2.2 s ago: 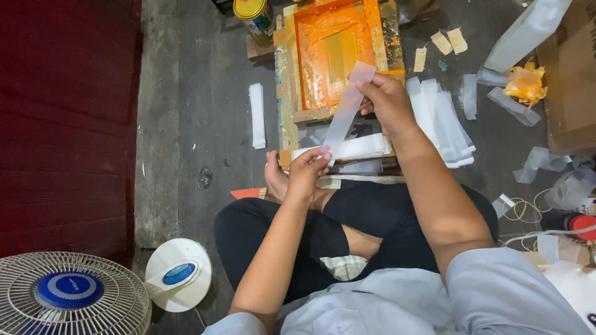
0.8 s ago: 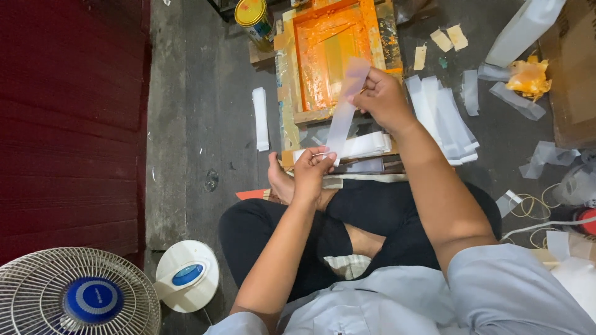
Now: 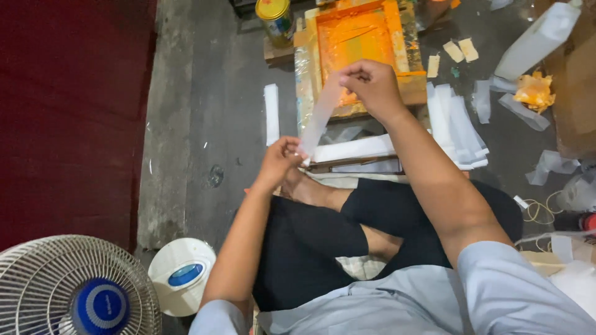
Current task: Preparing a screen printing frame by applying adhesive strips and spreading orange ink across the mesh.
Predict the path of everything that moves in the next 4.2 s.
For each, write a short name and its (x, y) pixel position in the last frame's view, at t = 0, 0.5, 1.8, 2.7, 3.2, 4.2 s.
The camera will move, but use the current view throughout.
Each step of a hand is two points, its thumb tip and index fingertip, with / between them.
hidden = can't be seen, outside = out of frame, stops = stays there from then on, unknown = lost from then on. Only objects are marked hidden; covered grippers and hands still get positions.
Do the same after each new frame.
translucent plastic strip: (320, 115) (268, 99) (275, 110) (272, 113) (268, 118) (268, 118)
left hand: (303, 158)/(301, 144) (262, 140)/(262, 133) (273, 134)/(263, 128) (275, 133)/(263, 123) (293, 138)/(282, 129) (327, 162)/(321, 144)
right hand: (344, 82)/(342, 77) (271, 66)/(265, 61) (272, 89)/(269, 79) (264, 97)/(264, 79) (326, 130)/(324, 111) (389, 148)/(380, 133)

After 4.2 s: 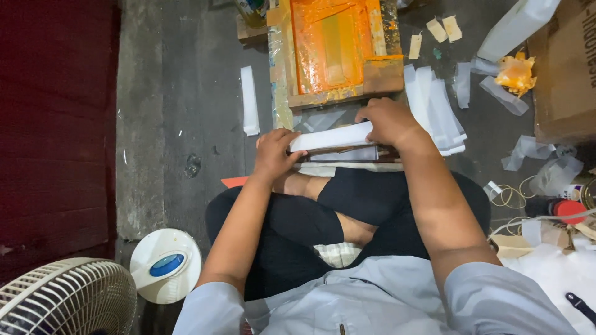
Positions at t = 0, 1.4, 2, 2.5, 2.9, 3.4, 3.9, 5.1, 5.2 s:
translucent plastic strip: hidden (310, 90) (309, 85) (321, 108) (341, 107) (340, 105) (345, 108) (325, 103) (323, 104)
left hand: (305, 154)/(299, 135) (290, 129)/(272, 105) (314, 143)/(301, 117) (317, 149)/(311, 127) (326, 158)/(324, 136) (324, 150)/(328, 139) (318, 152)/(325, 142) (307, 138)/(304, 130) (307, 138)/(302, 129)
right hand: (368, 138)/(360, 122) (349, 105)/(349, 97) (317, 129)/(323, 118) (323, 123)/(326, 111) (349, 91)/(353, 84) (357, 79)/(360, 80) (365, 78)/(363, 63) (317, 126)/(317, 110) (314, 131)/(314, 115)

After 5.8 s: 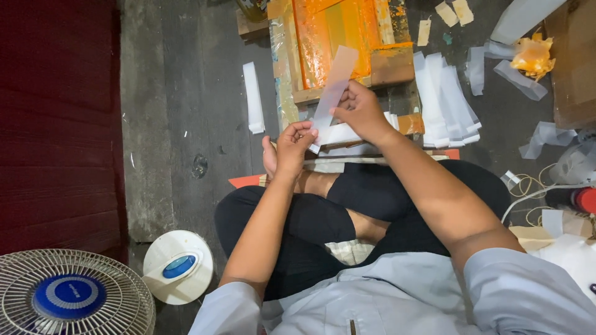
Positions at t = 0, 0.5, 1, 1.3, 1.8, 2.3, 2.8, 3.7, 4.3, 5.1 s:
translucent plastic strip: (332, 97) (338, 102) (336, 106) (338, 119) (333, 114) (326, 85) (337, 66) (334, 69) (335, 87) hidden
wooden screen printing frame with orange ink: (337, 37) (337, 37) (337, 37) (338, 34) outside outside outside outside (327, 13) (327, 40)
wooden squeegee: (392, 64) (392, 64) (392, 64) (392, 69) outside outside outside outside (383, 19) (372, 70)
left hand: (317, 132)/(311, 124) (317, 136)/(316, 127) (315, 138)/(314, 128) (313, 144)/(313, 133) (312, 141)/(309, 134) (325, 115)/(320, 99) (336, 101)/(332, 77) (352, 121)/(341, 101) (300, 126)/(288, 102) (292, 113)/(281, 94)
right hand: (329, 111)/(334, 96) (359, 80)/(362, 69) (370, 99)/(372, 56) (372, 96)/(378, 55) (373, 13)/outside (359, 11)/outside (359, 13)/outside (362, 14)/outside (368, 66)/(365, 18) (374, 94)/(366, 62)

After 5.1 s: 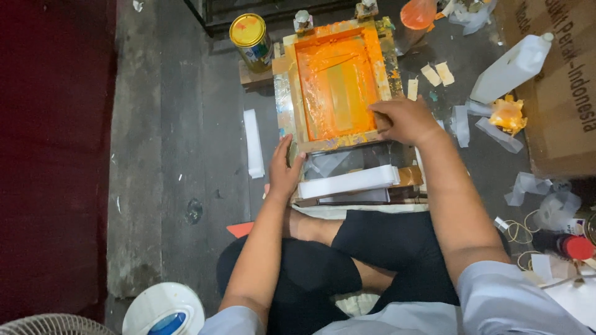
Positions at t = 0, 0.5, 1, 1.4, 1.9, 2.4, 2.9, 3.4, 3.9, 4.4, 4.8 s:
wooden squeegee: (389, 119) (342, 68) (338, 98) (345, 114) (338, 80) (347, 127) (336, 82) (344, 125) (338, 80) (352, 130) (338, 68)
right hand: (383, 138)/(375, 108) (343, 77)/(332, 70) (341, 108)/(336, 105) (345, 119)/(341, 117) (337, 98)/(328, 76) (352, 134)/(343, 131) (333, 98)/(327, 86) (346, 134)/(340, 132) (337, 98)/(328, 74) (348, 140)/(344, 132) (338, 80)/(333, 72)

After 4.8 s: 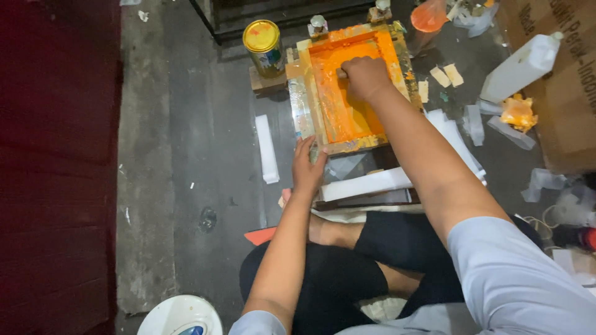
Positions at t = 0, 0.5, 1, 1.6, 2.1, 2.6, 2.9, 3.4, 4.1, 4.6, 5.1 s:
wooden screen printing frame with orange ink: (355, 88) (355, 88) (355, 88) (355, 88) (355, 88) (355, 88) (355, 88) (355, 88) (357, 85) (366, 77) (369, 63)
wooden squeegee: (355, 73) (370, 131) (357, 81) (369, 131) (352, 79) (391, 125) (420, 111) (416, 117) (414, 120) (430, 100) (446, 61)
right hand: (354, 84)/(349, 77) (370, 140)/(363, 133) (356, 90)/(349, 85) (366, 140)/(361, 137) (349, 97)/(343, 80) (391, 134)/(372, 113) (408, 113)/(398, 100) (398, 136)/(394, 113) (399, 142)/(394, 118) (410, 127)/(407, 104) (419, 88)/(426, 61)

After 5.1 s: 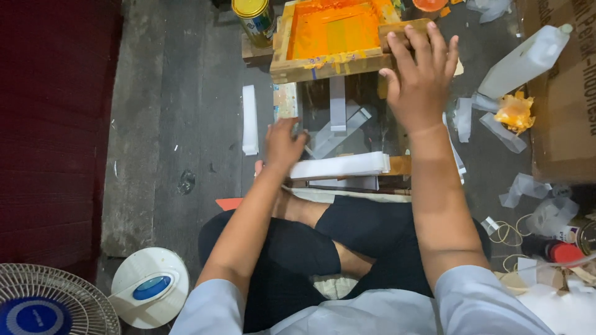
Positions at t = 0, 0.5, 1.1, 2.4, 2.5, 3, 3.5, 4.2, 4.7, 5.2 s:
translucent plastic strip: (338, 102) (342, 97) (351, 113) (322, 114) (322, 111) (301, 103) (311, 104) (323, 110) stops
wooden screen printing frame with orange ink: (335, 35) (337, 32) (341, 32) (339, 57) (338, 58) stops
wooden squeegee: (404, 36) (409, 34) (413, 40) (392, 96) (390, 96) (392, 96) (392, 96) (392, 96) (392, 96) hidden
left hand: (303, 135)/(299, 121) (339, 132)/(341, 121) (320, 141)/(319, 133) (293, 144)/(290, 135) (294, 143)/(292, 134) (293, 141)/(290, 134) (300, 146)/(296, 138) (300, 148)/(298, 140) (296, 147)/(295, 139) (294, 145)/(293, 141)
right hand: (386, 67)/(390, 35) (387, 65)/(392, 32) (388, 71)/(393, 39) (378, 120)/(368, 91) (376, 120)/(366, 91) (303, 147)/(304, 135) (318, 120)/(319, 124) (360, 83)/(361, 92) (369, 84)/(367, 76) (371, 85)/(369, 79)

